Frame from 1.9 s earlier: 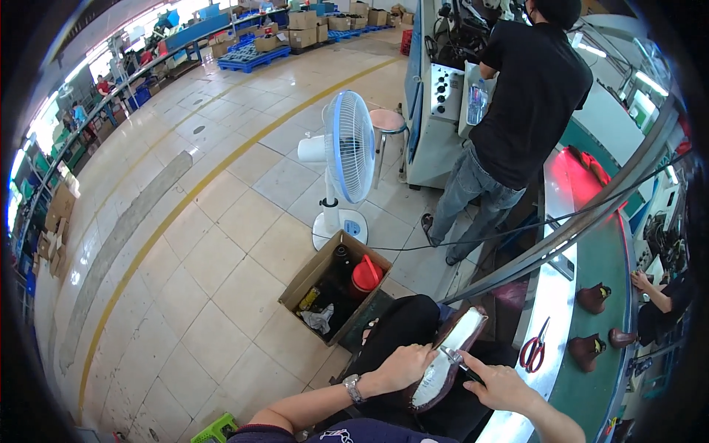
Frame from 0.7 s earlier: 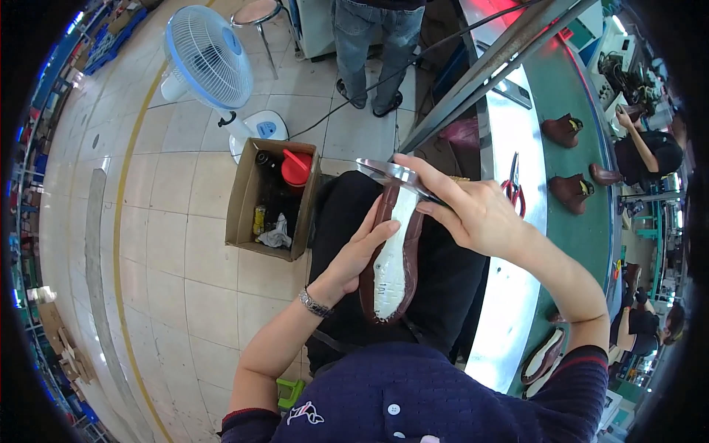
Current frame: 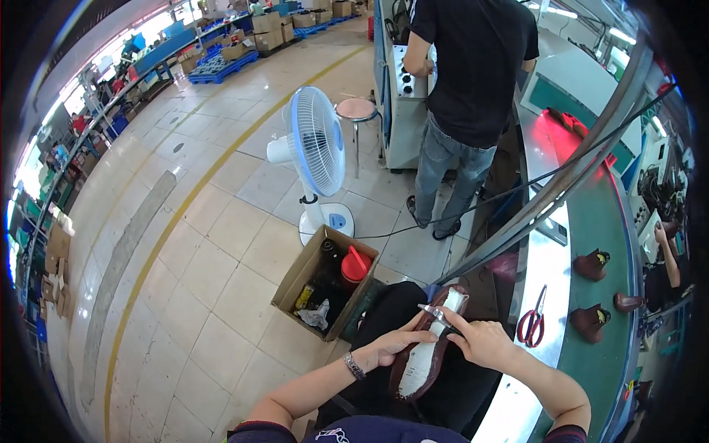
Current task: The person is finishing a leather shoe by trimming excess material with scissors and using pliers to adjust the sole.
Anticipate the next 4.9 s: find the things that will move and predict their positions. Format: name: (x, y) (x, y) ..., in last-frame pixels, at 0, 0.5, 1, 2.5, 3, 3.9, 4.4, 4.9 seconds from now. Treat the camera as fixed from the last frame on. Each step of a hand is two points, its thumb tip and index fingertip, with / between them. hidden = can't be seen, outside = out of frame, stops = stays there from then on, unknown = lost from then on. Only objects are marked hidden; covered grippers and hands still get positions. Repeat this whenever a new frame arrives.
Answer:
brown leather boot: (428, 346) (430, 341) (430, 343) (430, 343) (444, 337) (438, 383) (438, 379) (440, 374)
green-handled lasting pliers: (443, 319) (443, 322) (446, 318) (452, 307) (513, 352) (461, 410) (459, 407) (466, 408)
left hand: (435, 339)/(434, 315) (426, 334)/(429, 321) (419, 336)/(425, 326) (436, 334)/(433, 313) (434, 383)/(432, 309) (459, 369)/(449, 357) (460, 364)/(447, 358) (457, 349)/(444, 351)
right hand: (451, 339)/(442, 305) (453, 340)/(443, 308) (451, 339)/(447, 301) (461, 327)/(456, 296) (511, 353)/(499, 352) (449, 413)/(451, 441) (437, 414)/(445, 438) (452, 406)/(454, 436)

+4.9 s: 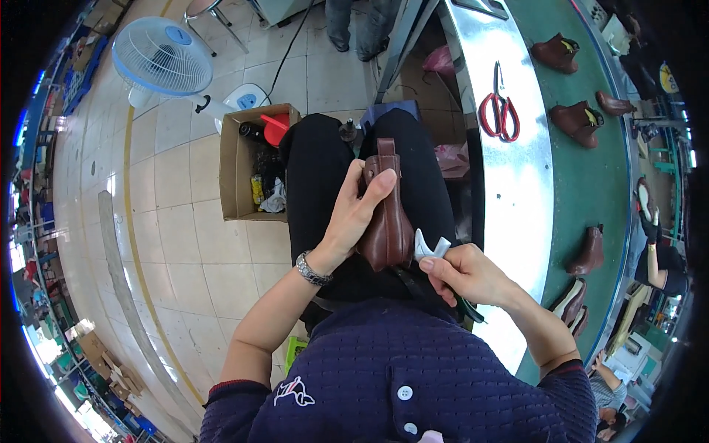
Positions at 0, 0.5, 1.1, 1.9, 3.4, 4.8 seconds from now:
brown leather boot: (385, 216) (385, 228) (383, 197) (378, 215) (400, 249) (596, 198)
green-handled lasting pliers: (438, 260) (432, 263) (519, 217) (520, 237) stops
left hand: (389, 174)/(380, 181) (382, 184)/(378, 200) (353, 153)/(390, 166) (347, 173)/(382, 169) (413, 295)/(355, 166) unknown
right hand: (422, 258)/(446, 297) (409, 272)/(457, 294) (514, 227)/(522, 217) (384, 270)/(401, 212) (413, 320)/(420, 253) (584, 168)/(597, 169)

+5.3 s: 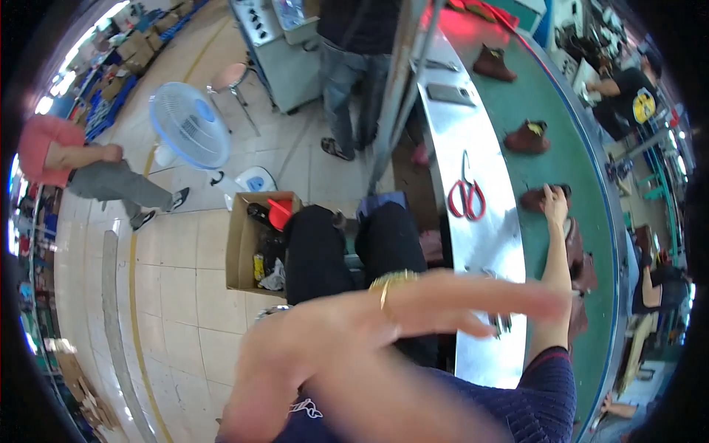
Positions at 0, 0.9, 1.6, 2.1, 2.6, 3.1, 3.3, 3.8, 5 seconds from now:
brown leather boot: (541, 199) (444, 225) (367, 242) (380, 282) (309, 268) (355, 264) (354, 256) (343, 239) (351, 242)
green-handled lasting pliers: (498, 319) (498, 319) hidden hidden (495, 295) (436, 249) (355, 196) (322, 164) (316, 149)
thin black strap: hidden hidden hidden hidden (279, 253) (349, 233) (350, 232) (349, 229) (354, 240)
left hand: (217, 395)/(501, 323) (390, 326)/(382, 165) (372, 283)/(349, 211) (367, 301)/(366, 266) (300, 274)/(306, 265) (361, 250)/(352, 239) (333, 230)/(330, 211) (339, 215)/(339, 202) (353, 208)/(356, 204)
right hand: (546, 185)/(550, 186) (516, 168)/(507, 148) (374, 174)/(367, 185) (477, 246)/(470, 240) (490, 320)/(508, 299) (457, 291)/(453, 269) (402, 267)/(399, 235) (383, 250)/(379, 218) (398, 258)/(391, 223)

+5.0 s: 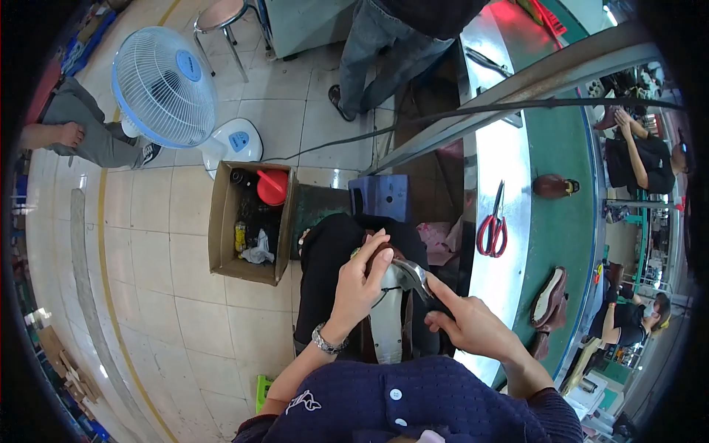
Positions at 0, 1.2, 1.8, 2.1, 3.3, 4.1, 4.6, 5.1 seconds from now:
brown leather boot: (388, 301) (385, 306) (388, 308) (389, 311) (394, 316) (360, 299) (389, 292) (428, 228)
green-handled lasting pliers: (421, 286) (400, 283) (533, 304) (529, 334) (529, 334) (529, 334) (529, 334) (522, 286)
red-handled scissors: (493, 226) (493, 226) (493, 226) (498, 227) (444, 362) (520, 253) stops
thin black strap: (387, 290) (385, 285) (381, 284) (382, 280) (389, 282) (241, 297) hidden hidden
left hand: (389, 254)/(386, 239) (380, 264)/(381, 236) (363, 288)/(361, 243) (376, 289)/(374, 276) (376, 284)/(377, 281) (191, 364)/(197, 341) (292, 221)/(278, 192) (441, 218)/(433, 201)
right hand: (434, 319)/(428, 275) (419, 293)/(419, 242) (502, 292)/(523, 279) (497, 239)/(508, 235) (420, 349)/(421, 363) (384, 359)/(384, 317) (417, 341)/(420, 308) (489, 282)/(511, 278)

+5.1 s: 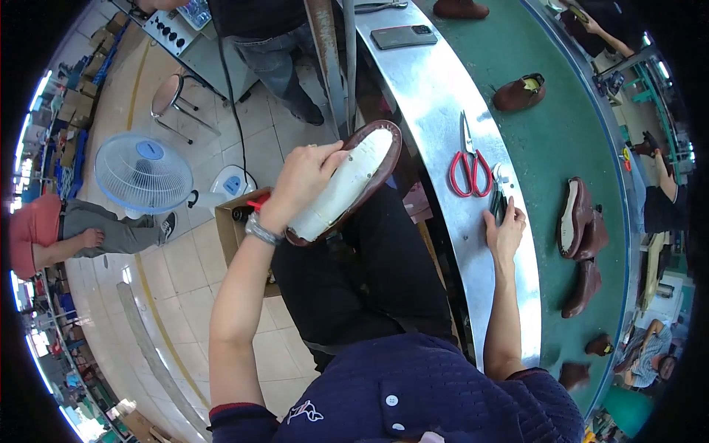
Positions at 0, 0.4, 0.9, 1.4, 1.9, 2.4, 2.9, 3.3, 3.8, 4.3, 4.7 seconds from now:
green-handled lasting pliers: (498, 197) (516, 193) (366, 186) (344, 184) (348, 197) (351, 166) (379, 134) (347, 191) (308, 210) (283, 211) (280, 228)
left hand: (349, 167)/(342, 157) (339, 134)/(328, 146) (371, 209)/(326, 155) (369, 208)/(346, 165) (372, 209)/(351, 176) (378, 204)/(358, 172) (374, 208)/(352, 177) (373, 208)/(354, 184) (368, 212)/(356, 190) (338, 225)/(327, 197) (330, 237)/(290, 192)
right hand: (486, 212)/(509, 198) (518, 199)/(515, 191) (400, 184)/(374, 142) (406, 206)/(387, 158) (430, 198)/(390, 167) (392, 173)/(381, 130) (398, 167)/(392, 126) (397, 185)/(377, 143) (387, 206)/(368, 161) (368, 217)/(347, 170) (359, 211)/(337, 168)

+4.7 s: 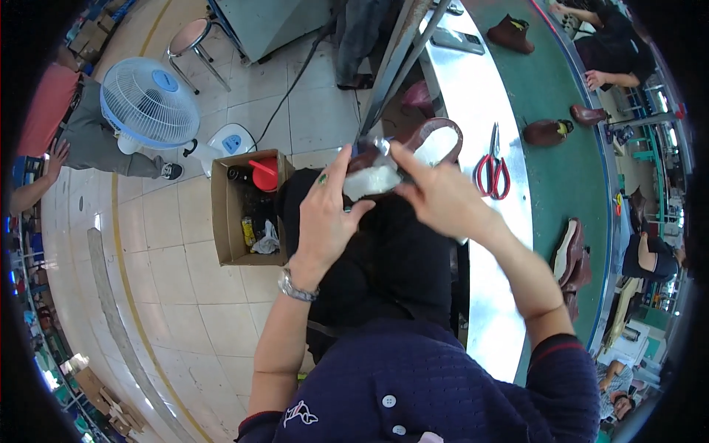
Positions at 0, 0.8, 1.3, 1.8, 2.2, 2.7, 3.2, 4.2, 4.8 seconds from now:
brown leather boot: (397, 163) (350, 236) (351, 241) (347, 242) (354, 240) (355, 240) (357, 244) (375, 266) (375, 251)
green-handled lasting pliers: (388, 158) (355, 257) (309, 233) (326, 213) (330, 231) (320, 280) (378, 180) (422, 296) (422, 278)
left hand: (368, 202)/(344, 144) (338, 260)/(325, 241) (340, 229)/(335, 199) (346, 236)/(342, 202) (338, 251)/(337, 222) (351, 274)/(332, 227) (365, 235)/(352, 196) (387, 243)/(377, 227) (366, 215)/(373, 216)
right hand: (406, 181)/(397, 134) (390, 276)/(350, 240) (369, 247)/(288, 211) (366, 231)/(317, 195) (360, 243)/(311, 208) (362, 287)/(307, 260) (388, 208)/(374, 156) (401, 296)/(432, 320) (401, 269)/(429, 298)

